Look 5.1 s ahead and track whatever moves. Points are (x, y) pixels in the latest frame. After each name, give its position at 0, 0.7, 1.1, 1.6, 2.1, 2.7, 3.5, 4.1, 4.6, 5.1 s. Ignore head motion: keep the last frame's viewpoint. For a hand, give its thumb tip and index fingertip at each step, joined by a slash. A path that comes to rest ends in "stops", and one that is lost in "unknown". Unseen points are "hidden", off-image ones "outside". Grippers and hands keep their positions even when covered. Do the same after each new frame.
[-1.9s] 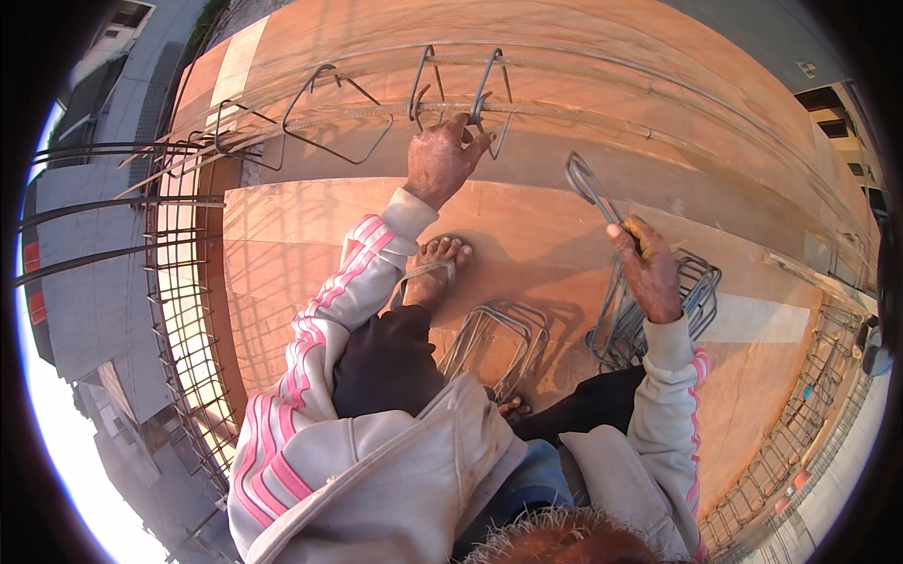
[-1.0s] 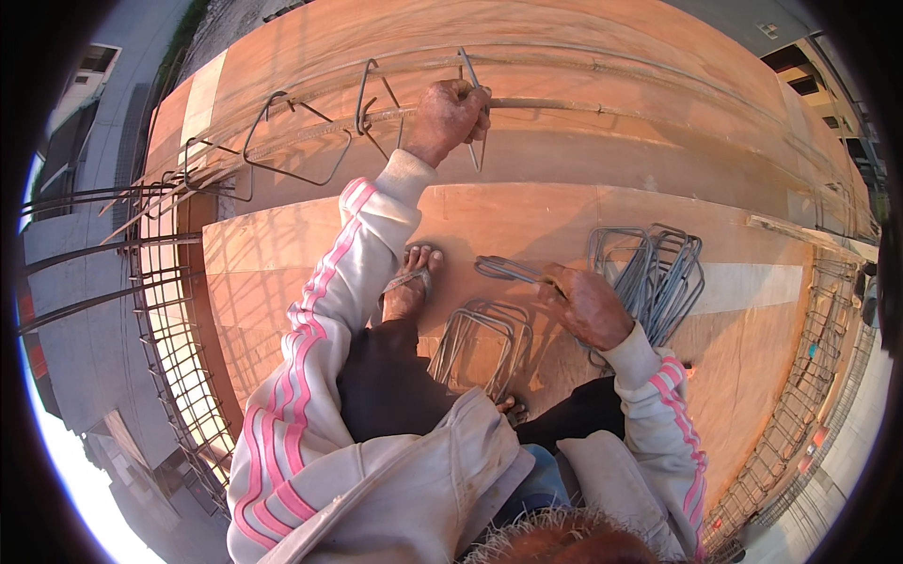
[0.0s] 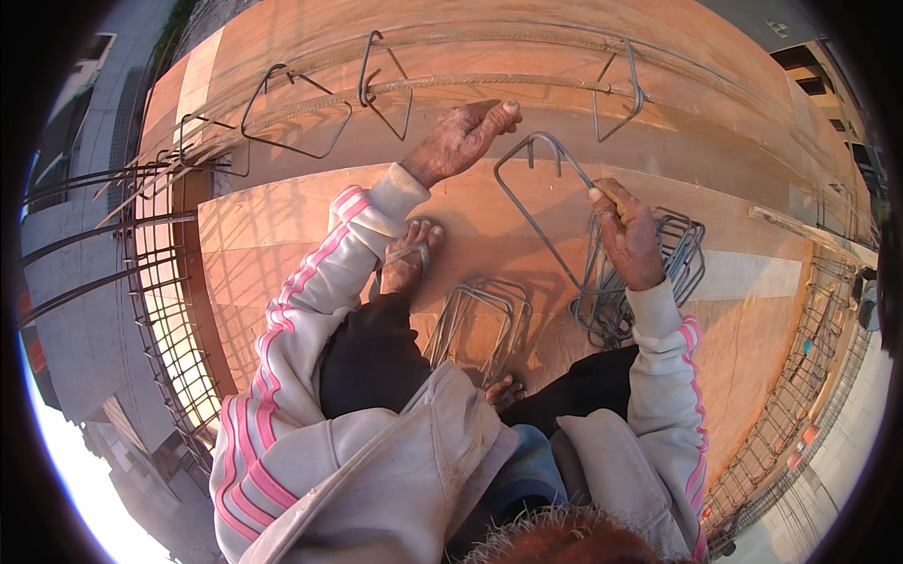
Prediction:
rectangular steel rebar stirrup: (559, 211) (522, 170) (523, 159) (509, 154) (500, 109) (487, 106) (461, 72) (451, 58) (454, 76) (454, 76)
left hand: (521, 108)/(517, 124) (481, 97)/(461, 117) (476, 85)/(451, 98) (475, 46)/(452, 41) (476, 53)/(448, 42) (459, 27)/(445, 33) outside/(425, 6) (460, 45)/(460, 44) (417, 45)/(408, 41) (339, 64)/(332, 69)
right hand: (595, 192)/(590, 193) (551, 124)/(556, 123) (567, 124)/(574, 128) (568, 138)/(568, 156) (547, 103)/(545, 113) (555, 111)/(543, 125) (559, 105)/(509, 96) (551, 96)/(548, 114) (643, 96)/(655, 97) (618, 81)/(635, 94)

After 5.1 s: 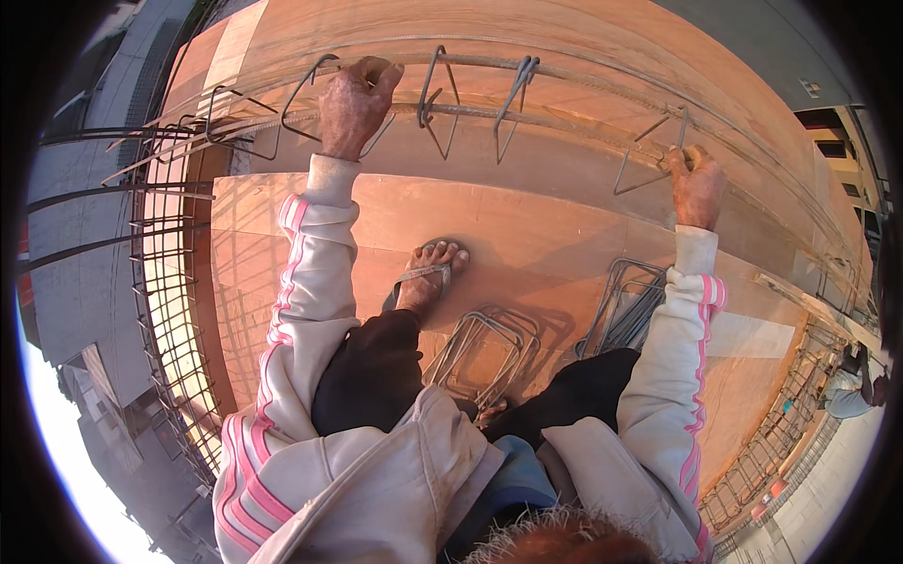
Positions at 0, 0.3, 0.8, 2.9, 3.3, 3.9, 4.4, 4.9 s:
rectangular steel rebar stirrup: (653, 151) (594, 129) (562, 125) hidden hidden hidden (568, 141) (568, 141)
rectangular steel rebar stirrup: hidden hidden hidden hidden (483, 357) (578, 370) (661, 351) (682, 300)
left hand: (397, 69)/(386, 71) (406, 78)/(393, 76) (370, 52)/(351, 54) (474, 92)/(464, 74) (540, 209)/(536, 199) (511, 247)/(506, 242) (501, 282)/(494, 271) (550, 200)/(523, 224)
right hand: (667, 145)/(679, 159) (633, 129)/(646, 143) (579, 126)/(592, 131) (525, 91)/(541, 99) (498, 331)/(502, 322) (575, 378)/(567, 388) (656, 361)/(647, 364) (612, 367)/(618, 360)

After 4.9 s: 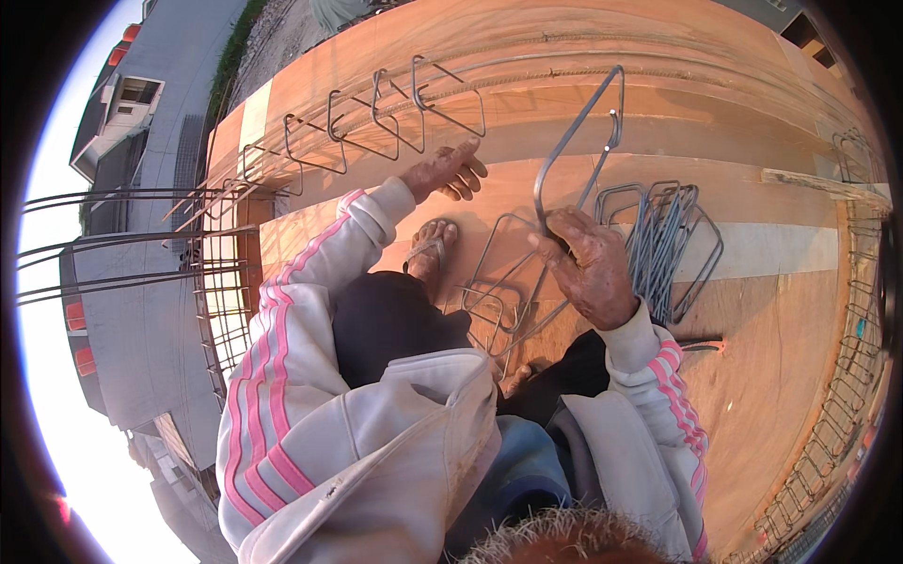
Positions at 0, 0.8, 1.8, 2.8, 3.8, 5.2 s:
rectangular steel rebar stirrup: (580, 155) (539, 109) (558, 127) (547, 136) (558, 135) (512, 70)
left hand: (478, 147)/(480, 182) (533, 122)/(523, 133) (530, 139)/(536, 149) (544, 145)/(554, 143) (530, 91)/(520, 106) (482, 20)/(476, 27)
right hand: (542, 241)/(548, 235) (542, 158)/(550, 156) (632, 157)/(642, 158) (615, 143)/(623, 131) (598, 129)/(609, 130) (609, 93)/(563, 94)

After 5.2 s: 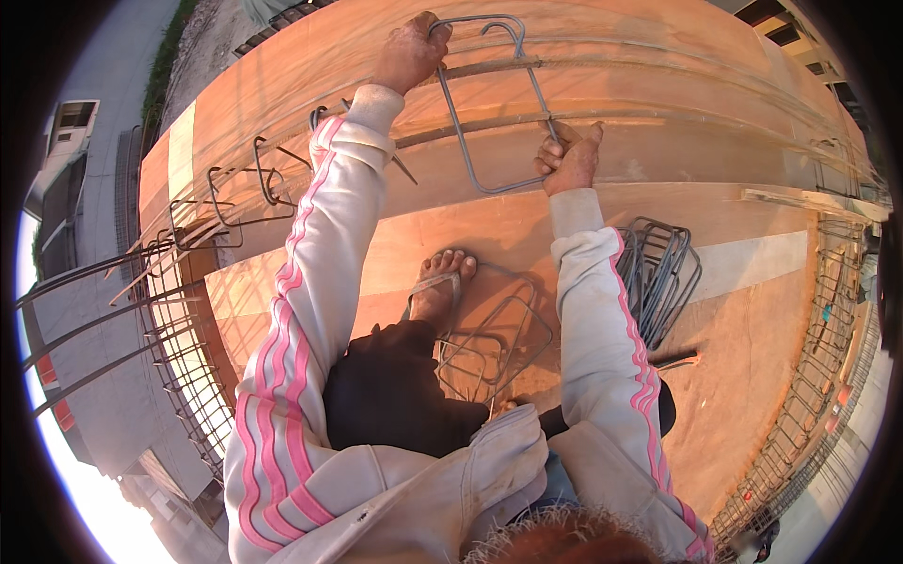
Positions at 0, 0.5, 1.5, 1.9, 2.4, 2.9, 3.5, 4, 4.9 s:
rectangular steel rebar stirrup: (494, 106) (410, 124) (412, 130) stops
rectangular steel rebar stirrup: hidden hidden (493, 329) (531, 312) (547, 215) (518, 224) (521, 202) (531, 200) (523, 85)
left hand: (448, 27)/(438, 34) (417, 101)/(412, 113) (442, 183)/(432, 189) (449, 193)/(438, 201) (506, 159)/(511, 169) (523, 161)/(512, 172) (500, 144)/(502, 165) (503, 140)/(485, 140) (502, 67)/(470, 50)
right hand: (600, 122)/(544, 120) (582, 134)/(549, 149) (498, 315)/(503, 306) (572, 287)/(586, 296) (621, 236)/(604, 255) (583, 164)/(581, 183) (570, 122)/(576, 141) (582, 235)/(562, 230) (618, 125)/(557, 113)

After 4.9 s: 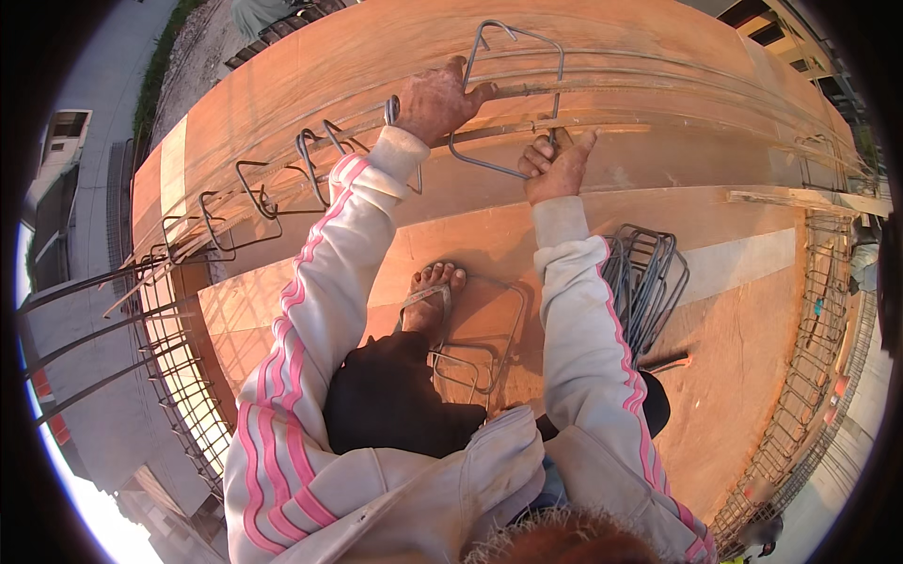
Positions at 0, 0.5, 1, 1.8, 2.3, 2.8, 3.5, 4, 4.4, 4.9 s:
rectangular steel rebar stirrup: (508, 100) (479, 134) (425, 152) stops
rectangular steel rebar stirrup: (480, 331) (480, 331) (480, 331) (490, 340) (551, 333) (563, 324) (537, 269) (550, 232) (544, 218) (529, 194)
left hand: (488, 81)/(456, 66) (483, 108)/(477, 115) (476, 160)/(460, 143) (480, 157)/(476, 133) (468, 237)/(476, 212) (499, 321)/(501, 311) (475, 198)/(489, 202) (497, 170)/(489, 192) (483, 159)/(473, 177) (469, 134)/(449, 146)
right hand: (602, 135)/(542, 126) (588, 134)/(552, 138) (569, 179)/(561, 183) (532, 332)/(524, 322) (614, 360)/(612, 352) (613, 333)/(609, 321) (607, 336)/(601, 300) (608, 214)/(608, 200) (587, 188)/(592, 183) (572, 162)/(581, 166)

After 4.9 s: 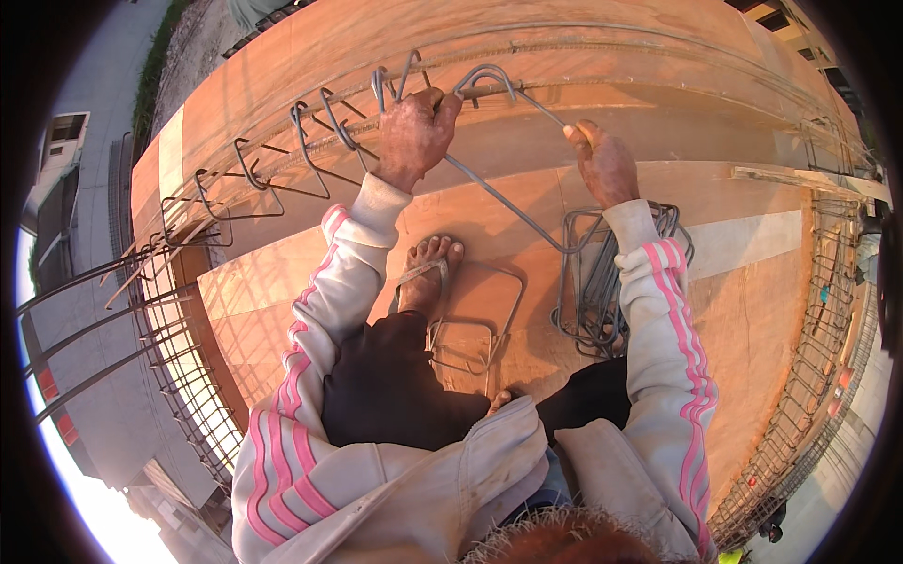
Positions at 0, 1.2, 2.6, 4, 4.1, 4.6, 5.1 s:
rectangular steel rebar stirrup: (522, 159) (485, 131) (471, 99) (450, 89) (453, 92) hidden hidden
left hand: (459, 102)/(440, 115) (472, 50)/(454, 43) (461, 25)/(436, 28) (455, 68)/(449, 84) (451, 71)/(441, 87) (453, 112)/(443, 46) (464, 302)/(467, 257)
right hand: (568, 129)/(578, 135) (532, 123)/(529, 138) (563, 130)/(523, 129) (602, 122)/(562, 110) (600, 122)/(562, 111) (510, 198)/(516, 193) (488, 280)/(483, 267)

